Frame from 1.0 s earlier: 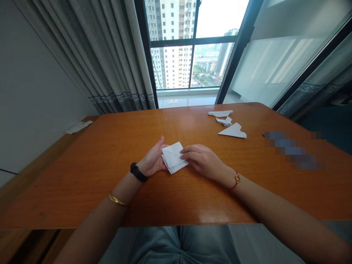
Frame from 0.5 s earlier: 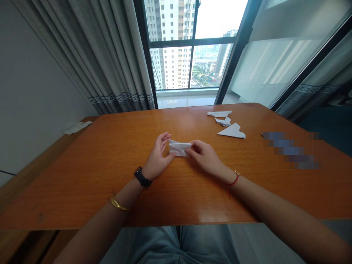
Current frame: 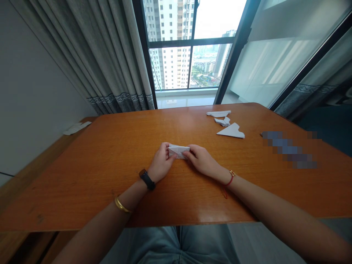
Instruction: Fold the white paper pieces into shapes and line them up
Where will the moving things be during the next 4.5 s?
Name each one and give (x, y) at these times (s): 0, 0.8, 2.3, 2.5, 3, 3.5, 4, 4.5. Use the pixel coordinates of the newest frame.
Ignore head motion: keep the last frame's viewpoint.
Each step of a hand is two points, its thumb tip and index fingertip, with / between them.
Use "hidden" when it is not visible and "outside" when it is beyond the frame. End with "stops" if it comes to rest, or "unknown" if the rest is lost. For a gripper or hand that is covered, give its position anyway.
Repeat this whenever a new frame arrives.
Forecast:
stack of folded paper squares: (178, 151) (239, 147) stops
left hand: (176, 155)/(174, 149) (180, 155)/(178, 155) (185, 166)/(179, 172) (181, 166)/(179, 172) (180, 169)/(178, 173) (180, 169)/(177, 173) (180, 169)/(177, 173) (181, 167)/(178, 171)
right hand: (184, 152)/(188, 158) (240, 148)/(247, 150) (183, 167)/(187, 169) (182, 167)/(187, 169) (183, 167)/(186, 169) (183, 167)/(187, 169) (182, 167)/(186, 169) (183, 165)/(187, 167)

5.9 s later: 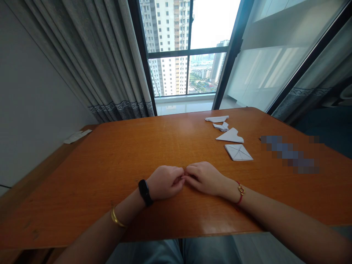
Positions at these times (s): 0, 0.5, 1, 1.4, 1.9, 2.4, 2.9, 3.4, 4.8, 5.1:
left hand: (183, 181)/(179, 183) (183, 179)/(181, 183) (184, 179)/(181, 184) (186, 176)/(182, 181) (185, 178)/(182, 182) (184, 180)/(182, 184) (184, 181)/(182, 185) (189, 181)/(184, 187) (184, 174)/(185, 172) (184, 173)/(185, 171)
right hand: (184, 177)/(190, 181) (185, 177)/(190, 180) (185, 178)/(190, 182) (186, 175)/(190, 179) (186, 176)/(191, 180) (185, 178)/(192, 182) (185, 180)/(190, 183) (186, 179)/(191, 182) (214, 110)/(220, 103) (208, 124)/(209, 121)

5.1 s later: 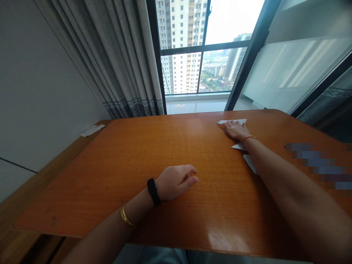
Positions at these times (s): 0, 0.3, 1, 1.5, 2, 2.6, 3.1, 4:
stack of folded paper squares: (251, 164) (251, 164) (251, 164) (251, 164) (229, 170) (198, 174) (198, 193) (198, 193)
folded paper triangles: (239, 147) (239, 147) (239, 147) (204, 160) hidden hidden hidden hidden
small folded paper figures: (234, 131) (198, 155) (189, 164) (199, 181) (199, 181) hidden hidden hidden
long folded paper boats: (233, 122) (233, 122) (233, 122) (189, 148) (196, 150) (194, 149) hidden hidden
pile of folded white papers: hidden hidden hidden hidden hidden hidden (196, 158) (195, 168)
left hand: (197, 179)/(197, 176) (192, 171)/(190, 160) (184, 165)/(184, 158) (181, 155)/(175, 142) (197, 194)/(191, 152) (194, 186)/(189, 151) (192, 173)/(178, 138) (191, 203)/(186, 147)
right hand: (222, 126)/(223, 123) (199, 137)/(195, 132) (219, 147)/(219, 132) (209, 153)/(207, 139) (222, 169)/(223, 160) (201, 158)/(204, 142) (199, 161)/(212, 133) (193, 145)/(195, 141)

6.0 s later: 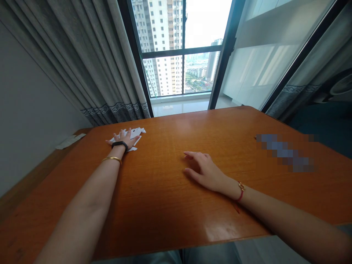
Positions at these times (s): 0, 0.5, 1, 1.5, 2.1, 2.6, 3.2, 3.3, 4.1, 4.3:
left hand: (141, 135)/(131, 128) (177, 177)/(177, 165) (183, 188)/(182, 185) (182, 191)/(181, 190) (181, 190)/(180, 189) (181, 189)/(180, 188) (183, 185)/(180, 185) (182, 183)/(180, 184) (178, 184)/(177, 185) (178, 184)/(178, 185)
right hand: (187, 170)/(185, 154) (185, 172)/(183, 168) (182, 186)/(186, 186) (182, 188)/(186, 189) (182, 187)/(186, 189) (181, 187)/(186, 188) (182, 183)/(186, 185) (182, 182)/(186, 185) (182, 185)/(182, 188) (183, 185)/(182, 188)

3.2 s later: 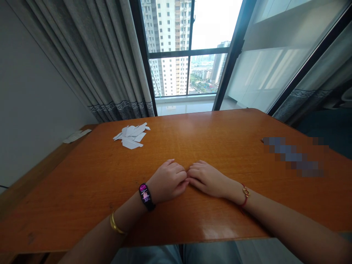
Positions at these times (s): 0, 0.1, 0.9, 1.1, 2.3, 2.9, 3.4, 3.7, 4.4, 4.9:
pile of folded white papers: (132, 136) (132, 136) (132, 136) (132, 136) (132, 136) (133, 132) (145, 143) (152, 149) (181, 157) (174, 153)
left hand: (187, 182)/(184, 182) (187, 181)/(184, 181) (182, 181)/(182, 182) (183, 181)/(182, 182) (181, 177)/(181, 160) (149, 137)/(139, 128) unknown
right hand: (187, 181)/(190, 183) (187, 180)/(190, 183) (187, 183)/(186, 185) (188, 182)/(187, 185) (190, 174)/(188, 164) (189, 179)/(186, 171) (190, 179)/(185, 171) (185, 185)/(179, 173) (196, 158)/(187, 146) (188, 152)/(190, 149)

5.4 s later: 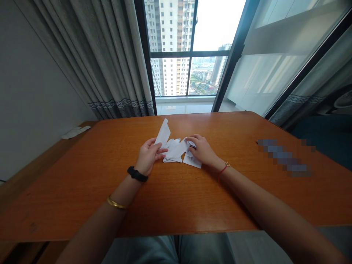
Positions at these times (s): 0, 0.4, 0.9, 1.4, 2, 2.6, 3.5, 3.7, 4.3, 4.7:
long folded paper boats: (163, 134) (160, 137) (179, 156) (169, 147) (152, 141) (151, 140) (151, 140) (154, 142) (176, 148) (175, 149)
pile of folded white papers: (175, 150) (175, 150) (175, 150) (175, 150) (175, 150) (172, 151) (177, 151) (185, 144) stops
left hand: (164, 144)/(159, 141) (159, 143)/(154, 142) (179, 160)/(175, 152) (166, 146)/(165, 147) (148, 140)/(147, 141) (146, 139)/(146, 140) (147, 139)/(146, 140) (154, 140)/(153, 142) (180, 155)/(177, 150) (180, 156)/(178, 150)
right hand: (188, 149)/(185, 141) (190, 145)/(189, 147) (189, 152)/(189, 154) (185, 149)/(184, 146) (188, 160)/(187, 154) (172, 166)/(173, 156) (183, 167)/(178, 164) (189, 150)/(187, 146) (188, 149)/(185, 143) (186, 152)/(184, 148)

